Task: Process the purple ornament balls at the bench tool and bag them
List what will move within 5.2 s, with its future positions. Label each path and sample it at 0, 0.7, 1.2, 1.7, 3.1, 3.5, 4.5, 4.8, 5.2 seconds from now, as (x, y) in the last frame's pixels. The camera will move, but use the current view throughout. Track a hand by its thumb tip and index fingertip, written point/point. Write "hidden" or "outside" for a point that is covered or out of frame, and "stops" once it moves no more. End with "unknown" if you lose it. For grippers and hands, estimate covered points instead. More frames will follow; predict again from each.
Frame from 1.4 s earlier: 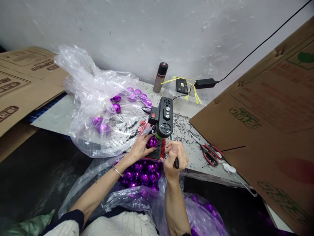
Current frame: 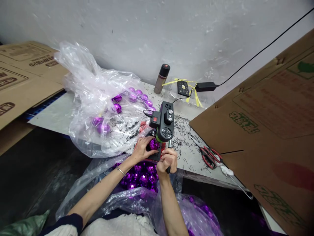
shiny purple ornament ball: (152, 149) (149, 158) hidden hidden hidden hidden hidden hidden hidden
shiny purple ornament ball: (117, 109) (117, 109) (118, 108) (138, 137) (155, 143) (155, 143) (148, 150) (139, 159) (139, 159)
drill press lever with black grip: (168, 166) (172, 165) (171, 165) (180, 161) (169, 166) (169, 166) (179, 162) (174, 165) (173, 165)
right hand: (169, 157)/(160, 159) (171, 154)/(163, 160) (170, 155)/(162, 160) (177, 146)/(168, 156) (169, 158)/(160, 158) (170, 158)/(160, 159) (176, 149)/(167, 157) (173, 153)/(164, 159) (172, 154)/(163, 159)

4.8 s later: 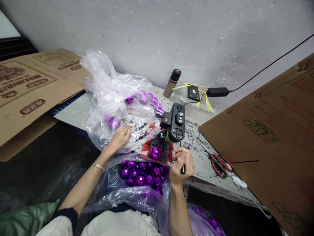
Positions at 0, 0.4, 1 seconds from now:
left hand: (131, 132)/(133, 129) (113, 126)/(112, 121) (117, 129)/(113, 125)

